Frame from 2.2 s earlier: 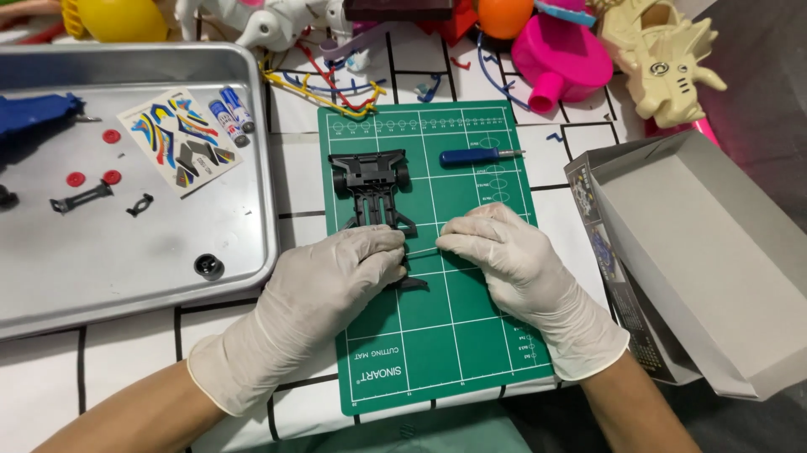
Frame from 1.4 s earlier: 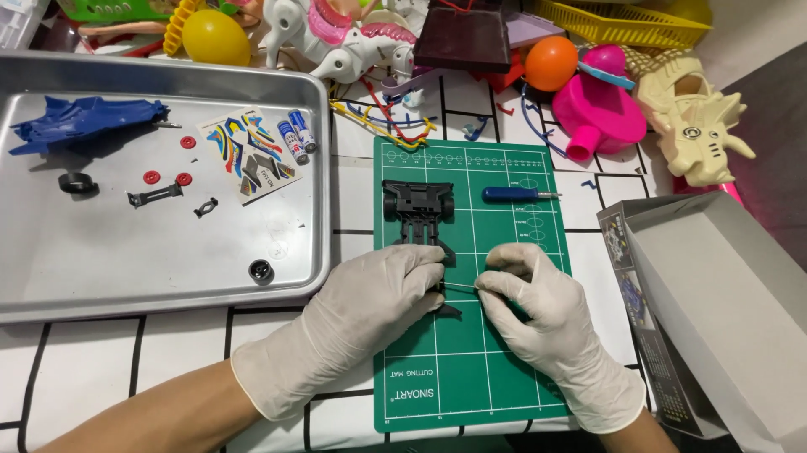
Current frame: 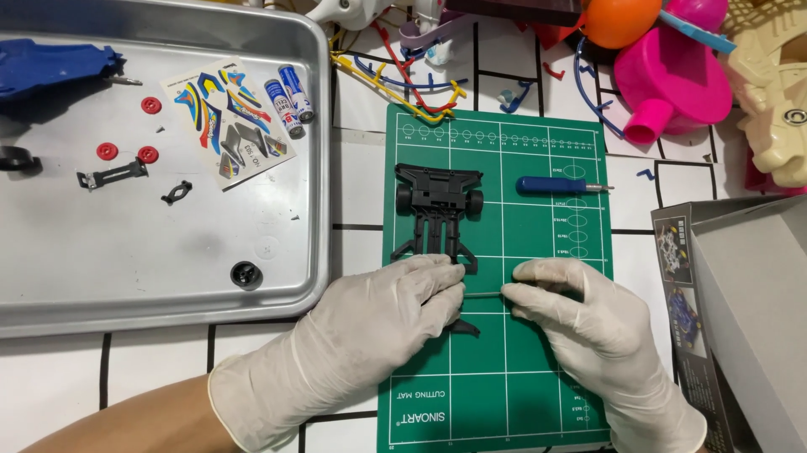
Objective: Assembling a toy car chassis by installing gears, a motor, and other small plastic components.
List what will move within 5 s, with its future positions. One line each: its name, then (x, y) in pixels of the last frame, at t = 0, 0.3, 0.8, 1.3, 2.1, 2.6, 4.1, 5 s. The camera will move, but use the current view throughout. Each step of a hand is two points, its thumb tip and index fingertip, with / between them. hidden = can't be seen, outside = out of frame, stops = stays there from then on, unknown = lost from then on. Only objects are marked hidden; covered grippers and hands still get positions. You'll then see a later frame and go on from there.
black toy car chassis: (436, 235) (437, 234) (436, 233) (436, 233) (434, 234) (431, 234) (461, 256) (424, 237)
black wheel with metal axle: (494, 294) (494, 289) (493, 294) (492, 291) (487, 295) (486, 298) hidden (523, 293)
left hand: (444, 313)/(456, 291) (458, 321)/(454, 288) (452, 313)/(454, 289) (447, 306)/(459, 274) (437, 308)/(454, 283) (428, 308)/(451, 293) (459, 290)/(450, 252) (465, 315)/(434, 221)
right hand: (516, 302)/(505, 289) (517, 290)/(506, 276) (515, 302)/(505, 286) (519, 297)/(504, 278) (523, 300)/(501, 286) (516, 298)/(505, 288) (528, 291)/(535, 284) (515, 316)/(522, 272)

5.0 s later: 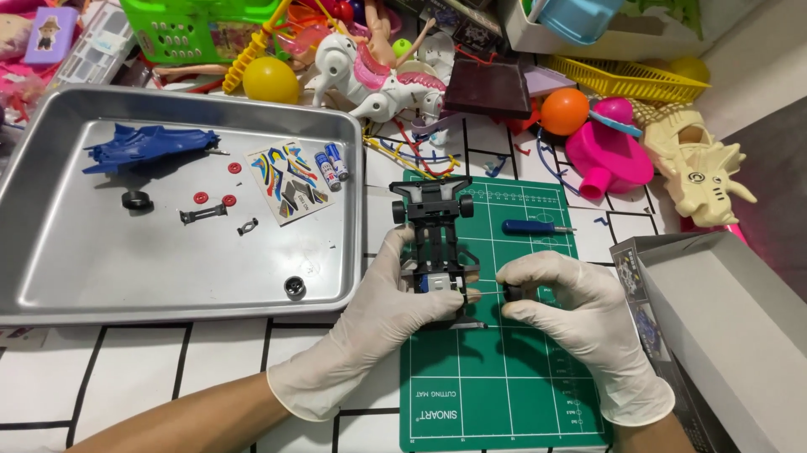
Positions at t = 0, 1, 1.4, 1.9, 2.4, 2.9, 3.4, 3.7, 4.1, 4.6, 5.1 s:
black wheel with metal axle: (509, 293) (500, 303) (496, 305) (494, 302) (493, 303) (490, 307) (487, 306) (484, 307) (480, 305) stops
left hand: (468, 295)/(442, 241) (464, 306)/(447, 233) (461, 304)/(449, 243) (460, 298)/(456, 242) (449, 289)/(453, 246) (459, 296)/(452, 245) (463, 305)/(455, 250) (461, 304)/(454, 250) stops
right hand: (505, 312)/(507, 277) (496, 320)/(498, 289) (493, 322)/(497, 289) (494, 320)/(496, 288) (490, 323)/(495, 286) (488, 325)/(494, 289) (482, 326)/(489, 289) (481, 326)/(488, 292) (478, 324)/(485, 295) stops

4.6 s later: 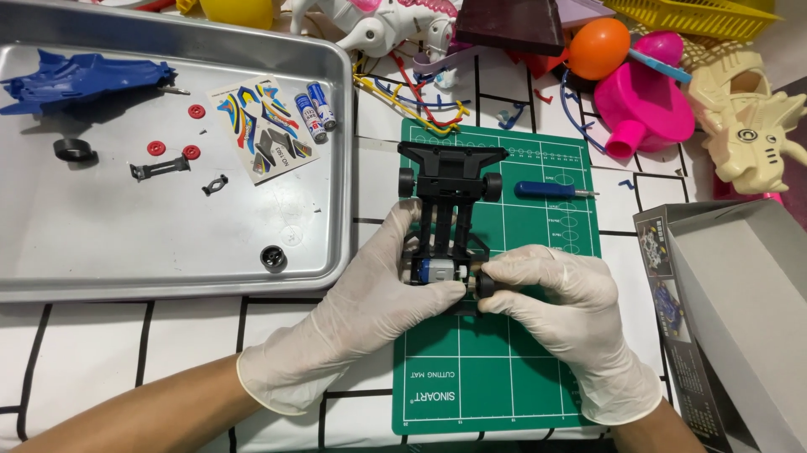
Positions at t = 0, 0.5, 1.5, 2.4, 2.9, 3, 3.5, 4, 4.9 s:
black toy car chassis: (445, 225) (443, 226) (445, 228) (449, 221) (447, 220) (447, 219) (450, 220) (449, 221) (459, 216)
black wheel with metal axle: (485, 284) (479, 282) (482, 283) (482, 276) (484, 274) (483, 275) (488, 270) (497, 261) (518, 230)
left hand: (460, 283)/(458, 225) (459, 283)/(453, 222) (460, 287)/(451, 231) (462, 281)/(451, 224) (463, 280)/(452, 230) (460, 281)/(451, 230) (433, 246)/(453, 221) (435, 244)/(460, 220) (451, 252)/(466, 213)
right hand: (480, 311)/(492, 271) (476, 305)/(486, 272) (481, 305)/(491, 271) (483, 296)/(486, 264) (482, 296)/(483, 259) (483, 297)/(483, 260) (489, 292)/(491, 252) (504, 278)/(500, 234) (516, 258)/(511, 200)

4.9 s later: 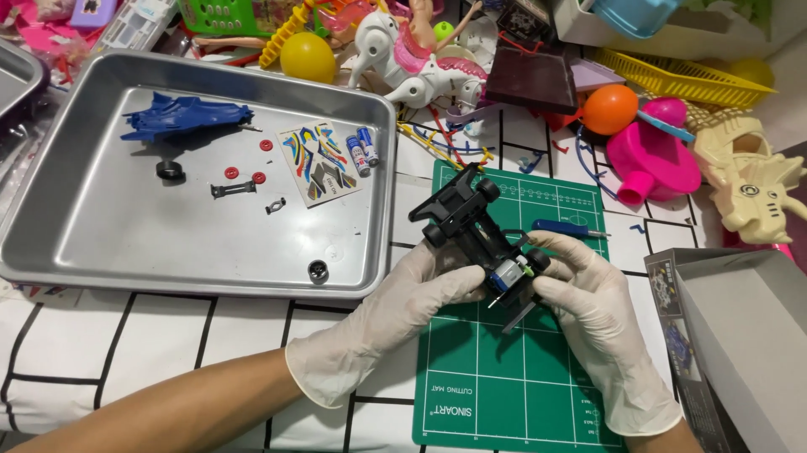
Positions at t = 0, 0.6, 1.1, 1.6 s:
black toy car chassis: (485, 244) (509, 317) (479, 339) (467, 344)
black wheel with metal axle: (537, 259) (541, 265) (474, 275) hidden
left hand: (479, 271)/(492, 241) (444, 219)/(512, 275) (504, 324)/(503, 270) (450, 286)/(456, 253)
right hand: (535, 285)/(531, 234) (564, 278)/(549, 235) (515, 261)/(514, 228) (336, 264)/(305, 268)

